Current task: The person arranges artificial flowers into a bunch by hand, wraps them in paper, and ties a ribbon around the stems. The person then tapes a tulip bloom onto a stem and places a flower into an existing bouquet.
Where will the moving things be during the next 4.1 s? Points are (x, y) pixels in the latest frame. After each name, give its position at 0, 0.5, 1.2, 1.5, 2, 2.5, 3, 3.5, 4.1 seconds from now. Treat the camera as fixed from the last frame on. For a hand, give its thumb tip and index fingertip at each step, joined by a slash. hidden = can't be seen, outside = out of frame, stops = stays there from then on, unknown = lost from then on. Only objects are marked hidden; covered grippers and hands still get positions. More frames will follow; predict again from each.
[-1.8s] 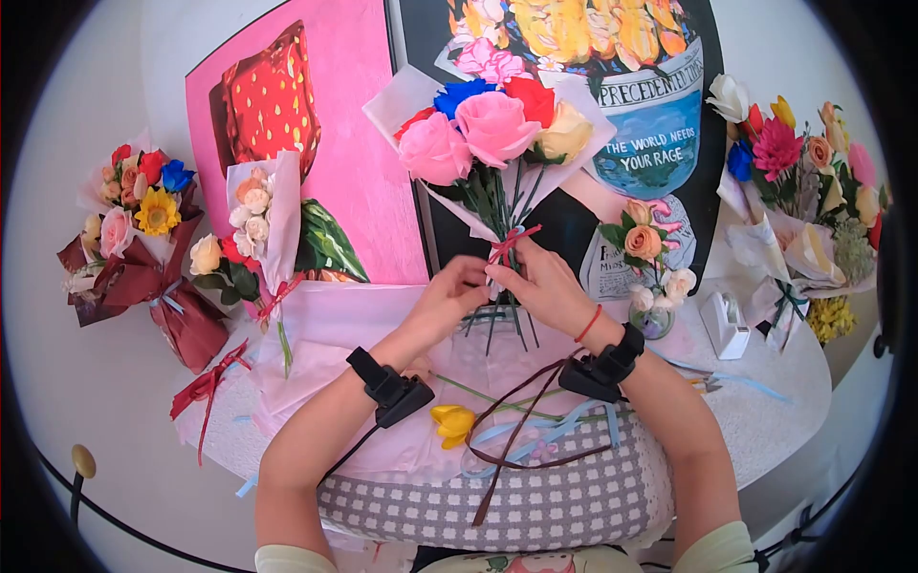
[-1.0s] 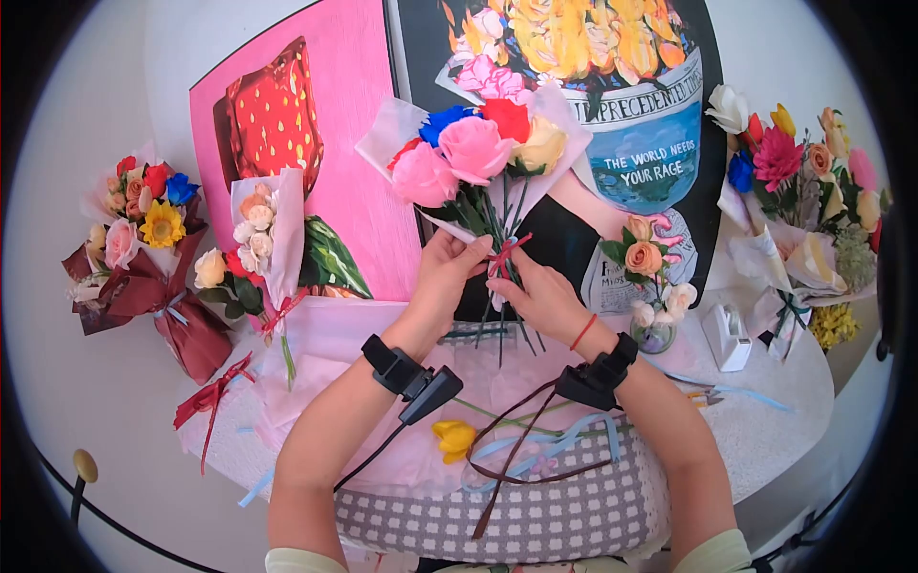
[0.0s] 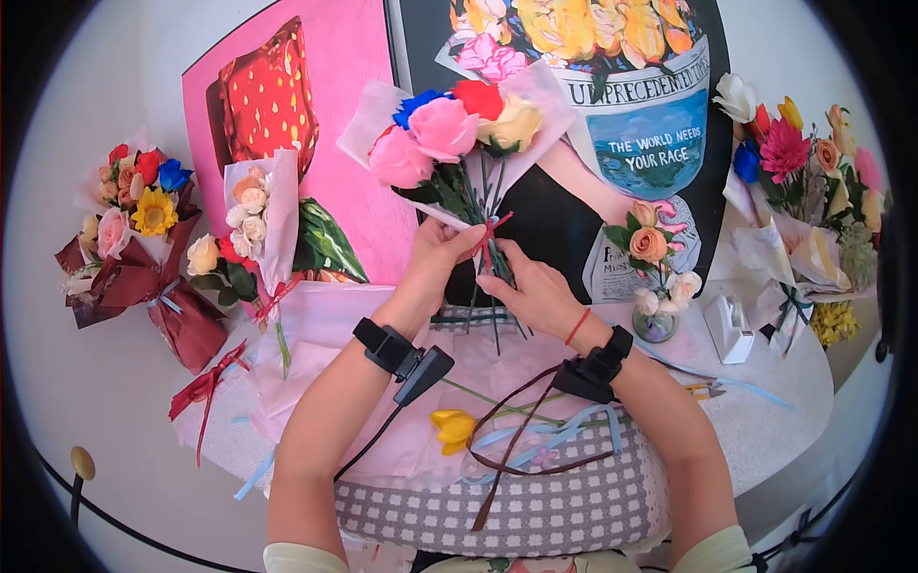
pale peach tulip: (470, 393) (470, 393) (470, 393) (470, 393) (470, 393) (470, 393) (470, 393) (452, 391) (505, 428)
yellow tulip: (456, 430) (456, 430) (456, 430) (456, 430) (456, 430) (456, 430) (456, 430) (456, 430) (484, 450)
dark brown ribbon: (514, 435) (514, 435) (514, 435) (514, 435) (514, 435) (514, 435) (514, 435) (520, 432) (612, 399)
left hand: (482, 226)/(475, 217) (491, 237)/(487, 226) (486, 244)/(483, 233) (484, 244)/(482, 236) (483, 249)/(480, 237) (462, 242)/(465, 238) (431, 378)/(442, 359) (427, 385)/(431, 375) (498, 434)/(489, 417)
right hand: (483, 280)/(499, 251) (476, 285)/(497, 244) (475, 293)/(490, 266) (484, 287)/(494, 270) (480, 292)/(493, 267) (481, 272)/(498, 233) (550, 208)/(543, 207) (558, 386)/(539, 380) (667, 275)/(657, 270)

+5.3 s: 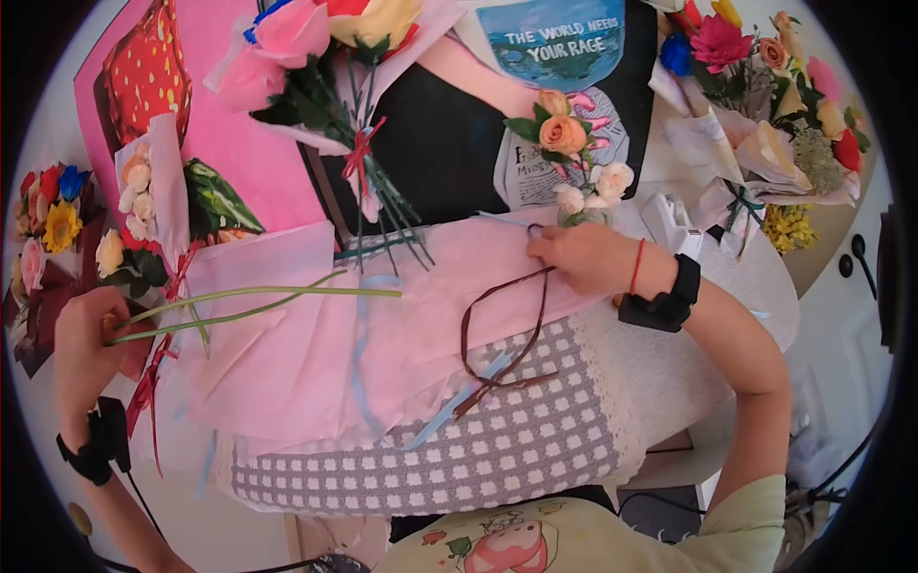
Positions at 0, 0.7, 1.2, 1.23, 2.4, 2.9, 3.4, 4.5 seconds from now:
pale peach tulip: (179, 324) (370, 259) outside outside outside (305, 12) (268, 79) (272, 302)
yellow tulip: (172, 305) (384, 223) outside outside outside outside (326, 30) (349, 328)
light blue ribbon: (361, 375) (364, 414) stops
left hand: (116, 344)/(114, 325) (309, 222)/(333, 194) (437, 185)/(432, 113) (435, 160)/(432, 102) (456, 20)/(442, 7) (323, 8)/outside (276, 88)/(276, 46) (296, 331)/(278, 279)
right hand: (565, 270)/(542, 260) (499, 313)/(473, 275) (527, 162)/(497, 175) (521, 160)/(490, 174) (509, 95)/(476, 140) (500, 136)/(492, 173) (483, 162)/(472, 192) (426, 276)/(413, 249)

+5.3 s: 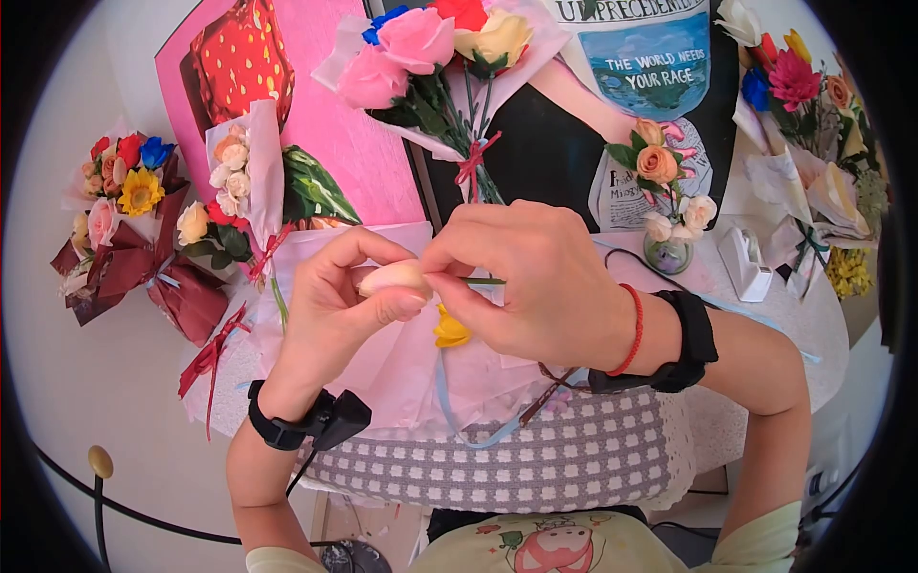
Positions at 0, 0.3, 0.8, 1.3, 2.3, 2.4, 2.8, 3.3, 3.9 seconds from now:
right hand: (455, 279)/(452, 270) (454, 276)/(459, 265) (463, 257)/(459, 258) (472, 251)/(470, 253) (465, 282)/(464, 273) (467, 284)/(467, 278) (463, 293)/(455, 287) (467, 280)/(463, 281) (467, 279)/(462, 278)

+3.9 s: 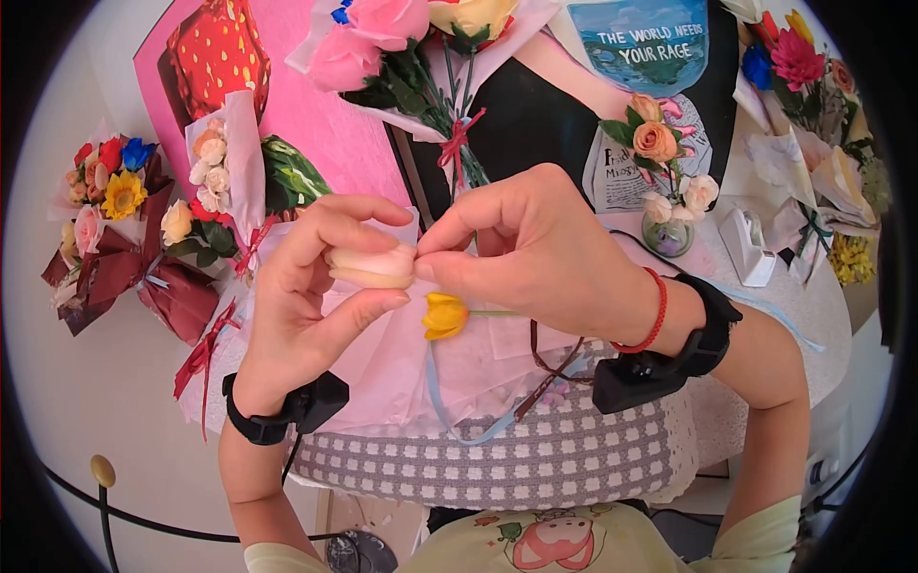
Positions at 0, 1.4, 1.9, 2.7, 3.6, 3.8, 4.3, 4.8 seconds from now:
pale peach tulip: (379, 265) (371, 211) (340, 163) (323, 191) (350, 241) (353, 241) (360, 236) (386, 295)
left hand: (407, 310)/(387, 245) (406, 272)/(314, 143) (393, 246)/(286, 138) (341, 231)/(306, 125) (366, 268)/(350, 218) (371, 266)/(354, 216) (387, 267)/(369, 199) (388, 303)/(385, 266)
right hand: (445, 272)/(441, 270) (440, 238)/(441, 201) (409, 193)/(415, 152) (381, 213)/(382, 202) (431, 258)/(410, 246) (439, 258)/(423, 253) (449, 262)/(435, 236) (726, 201)/(728, 208)

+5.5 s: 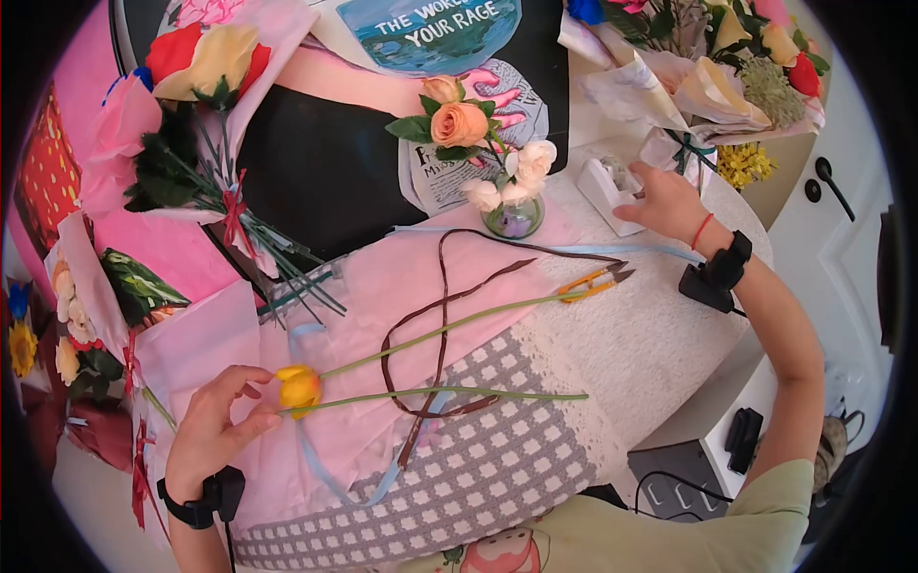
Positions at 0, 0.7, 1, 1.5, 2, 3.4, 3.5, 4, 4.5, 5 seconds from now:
pale peach tulip: (273, 411) (390, 393) stops
white tape dispenser: (614, 195) (618, 218) (496, 298) (423, 301) (445, 299) (446, 303) (450, 301) (450, 301) (449, 300) (369, 324)
left hand: (280, 425)/(265, 383) (269, 440)/(250, 395) (333, 435)/(325, 382) (408, 371)/(406, 299) (407, 310)/(416, 266) (427, 312)/(426, 266) (428, 312)/(429, 266) (427, 310)/(426, 265) (427, 306)/(425, 263) (267, 390)/(265, 347)
right hand: (623, 216)/(637, 177) (648, 235)/(666, 206) (548, 315)/(558, 271) (463, 313)/(473, 266) (460, 262)/(459, 272) (487, 257)/(491, 267) (493, 258)/(497, 269) (500, 279)/(501, 273) (525, 268)/(513, 256) (419, 383)/(397, 370)

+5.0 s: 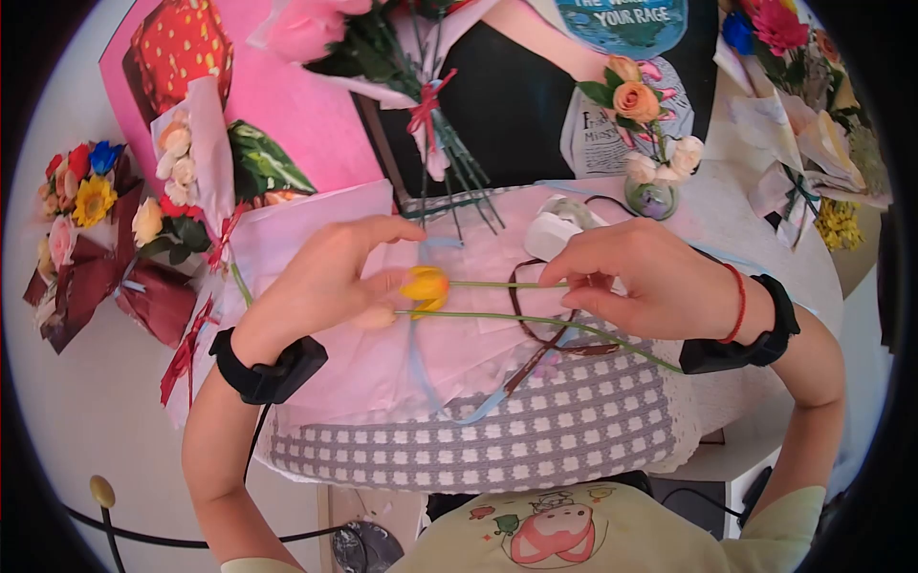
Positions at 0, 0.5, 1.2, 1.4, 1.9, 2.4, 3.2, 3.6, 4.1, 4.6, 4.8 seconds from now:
pale peach tulip: (377, 315) (377, 315) (370, 319) (368, 317) (366, 319) (374, 320) (378, 308) (370, 296) (360, 290) stops
left hand: (407, 279)/(419, 237) (378, 319)/(374, 288) (370, 340)/(385, 313) (377, 341)/(392, 317) (387, 344)/(403, 314) (383, 346)/(406, 308) (377, 336)/(394, 314) (375, 317)/(384, 292) (370, 312)/(376, 283) (374, 311)/(373, 283) (380, 312)/(377, 283)
right hand: (581, 299)/(563, 284) (481, 302)/(469, 291) (412, 314)/(390, 315) (415, 324)/(393, 323) (409, 325)/(397, 326) (402, 323)/(393, 314) (402, 323)/(358, 284) (414, 311)/(378, 250) (403, 305)/(402, 300) (404, 295)/(391, 290) (408, 294)/(397, 288)

